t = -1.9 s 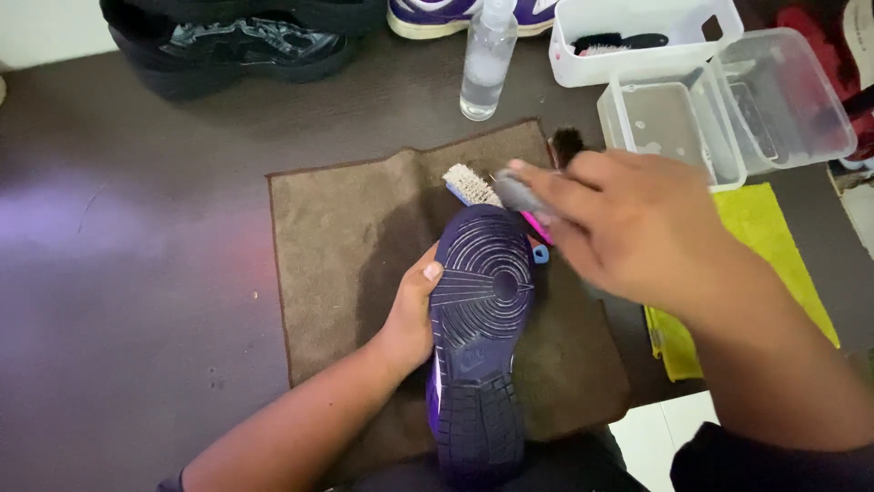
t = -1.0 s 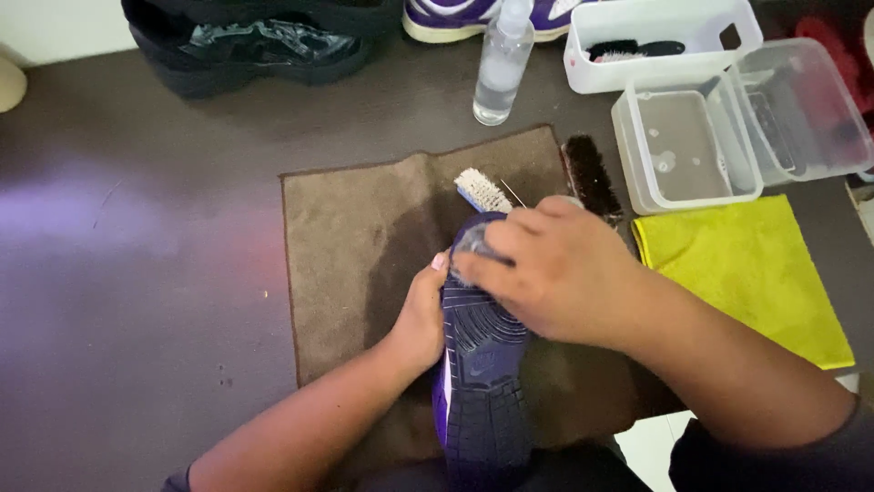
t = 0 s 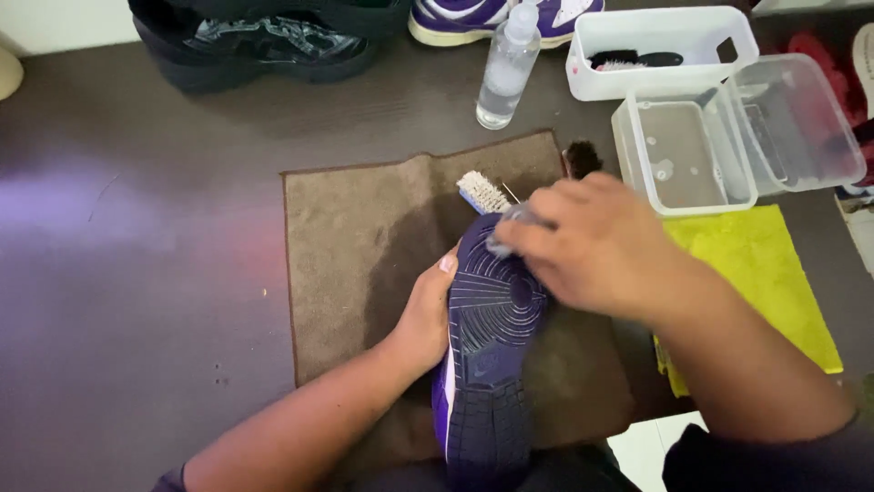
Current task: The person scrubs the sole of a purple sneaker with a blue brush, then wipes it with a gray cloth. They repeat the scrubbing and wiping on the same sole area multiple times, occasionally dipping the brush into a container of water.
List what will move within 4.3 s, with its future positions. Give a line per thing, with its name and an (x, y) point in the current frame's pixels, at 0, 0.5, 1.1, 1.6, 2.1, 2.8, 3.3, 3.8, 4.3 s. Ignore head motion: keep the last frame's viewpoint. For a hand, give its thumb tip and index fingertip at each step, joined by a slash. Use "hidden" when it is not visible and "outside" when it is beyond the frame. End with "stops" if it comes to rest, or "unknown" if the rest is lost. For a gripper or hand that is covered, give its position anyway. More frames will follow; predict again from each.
gray cloth: (513, 227) (519, 223) (504, 251) (497, 255) (537, 259) (514, 276) (540, 289) (555, 336) (532, 320)
left hand: (453, 254)/(503, 250) (448, 251)/(497, 250) (447, 253)/(496, 254) (447, 253)/(485, 268) (446, 254)/(494, 248) (443, 256)/(492, 262) (453, 259)/(489, 259) (451, 261)/(488, 272) (449, 263)/(487, 269)
right hand: (523, 247)/(502, 236) (533, 236)/(507, 227) (524, 268)/(492, 260) (494, 279)/(485, 254) (541, 262)/(509, 238) (528, 296)/(492, 282) (552, 317)/(522, 279) (557, 369)/(532, 326) (544, 347)/(509, 320)

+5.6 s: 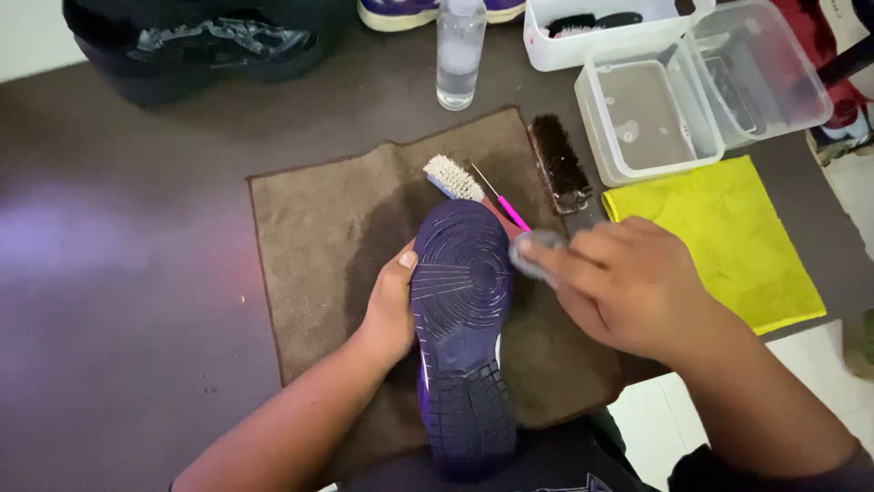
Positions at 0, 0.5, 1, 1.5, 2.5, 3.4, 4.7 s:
purple and white sneaker: (463, 336) (463, 333) (468, 339) (465, 329) (452, 313) (442, 301) (432, 314)
gray cloth: (538, 253) (531, 287) (479, 216) (494, 207) (443, 220) (470, 210) (547, 238)
left hand: (410, 248)/(453, 243) (421, 252)/(453, 240) (423, 254)/(476, 209) (423, 241)/(468, 236) (399, 247)/(452, 201) (382, 254)/(446, 197) (354, 280)/(422, 185)
right hand: (551, 278)/(520, 252) (547, 310)/(509, 276) (486, 228)/(475, 217) (500, 207)/(489, 200) (450, 238)/(443, 229) (462, 245)/(452, 224) (543, 268)/(536, 246)

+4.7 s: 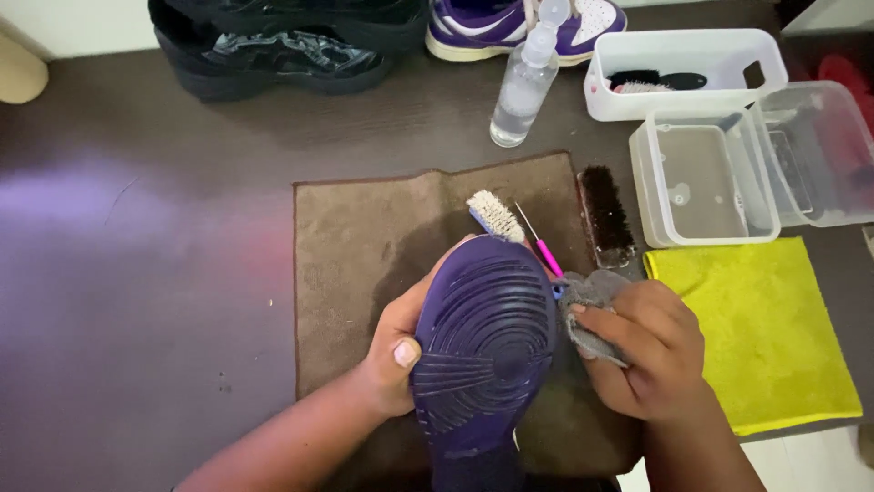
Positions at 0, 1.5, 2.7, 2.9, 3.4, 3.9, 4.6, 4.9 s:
purple and white sneaker: (482, 387) (492, 414) (477, 411) (466, 357) (487, 392) (484, 397) (468, 362) (466, 365)
gray cloth: (595, 307) (497, 310) (489, 330) (460, 395) (660, 321) (537, 299) (518, 343) (506, 421)
left hand: (414, 349)/(482, 242) (448, 370)/(507, 323) (424, 348)/(486, 259) (420, 345)/(476, 255) (441, 366)/(488, 246) (440, 379)/(490, 261) (426, 324)/(453, 262) (426, 314)/(452, 260)
right hand: (587, 338)/(583, 315) (494, 363)/(483, 336) (482, 358)/(481, 347) (456, 433)/(442, 410) (667, 340)/(654, 307) (523, 329)/(516, 291) (520, 375)/(506, 333) (522, 443)/(490, 407)

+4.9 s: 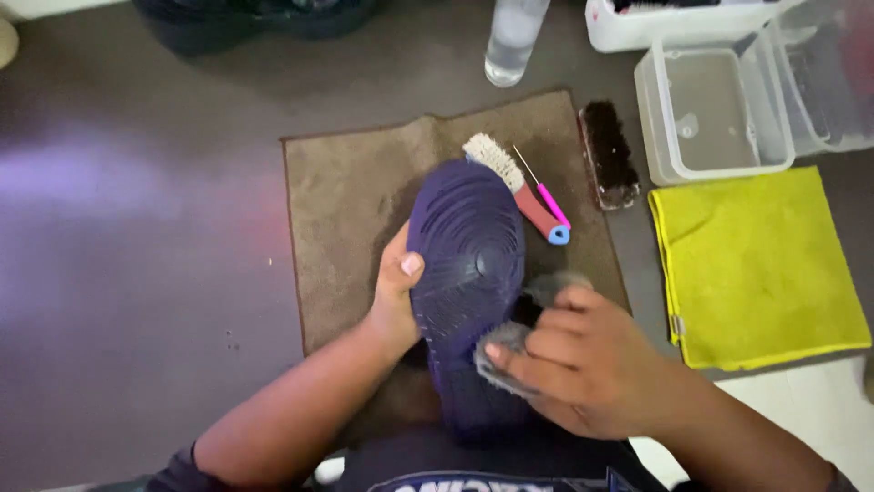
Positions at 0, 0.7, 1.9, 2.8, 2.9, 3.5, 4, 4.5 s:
gray cloth: (509, 355) (499, 346) (523, 311) (785, 263) (817, 268) (825, 282) stops
pink-handled pick tool: (545, 191) (545, 191) (545, 191) (545, 191) (545, 191) (538, 173) (546, 122) (556, 56)
left hand: (422, 253)/(448, 200) (420, 246)/(454, 203) (428, 251)/(459, 210) (404, 229)/(452, 210) (402, 226)/(451, 204) (396, 222)/(432, 195) (402, 217)/(440, 200) (413, 212)/(444, 197)
right hand: (525, 374)/(492, 340) (504, 373)/(478, 340) (534, 339)/(502, 312) (738, 239)/(769, 198) (713, 240)/(745, 203) (552, 185)/(562, 188) (580, 61)/(592, 68) (573, 60)/(589, 63)

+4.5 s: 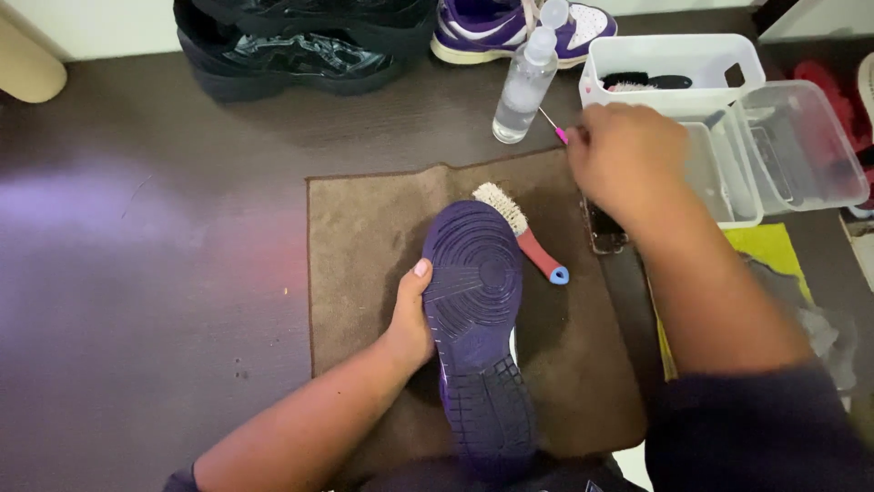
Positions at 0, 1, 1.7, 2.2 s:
purple and white sneaker: (478, 336) (474, 316) stops
pink-handled pick tool: (560, 133) (578, 146) stops
left hand: (433, 257)/(460, 245) (443, 222)/(431, 212) (465, 220)/(460, 217) (447, 213)/(464, 218)
right hand: (575, 137)/(588, 140) (511, 385)/(513, 295) (534, 273)/(544, 241) (550, 244)/(571, 211)

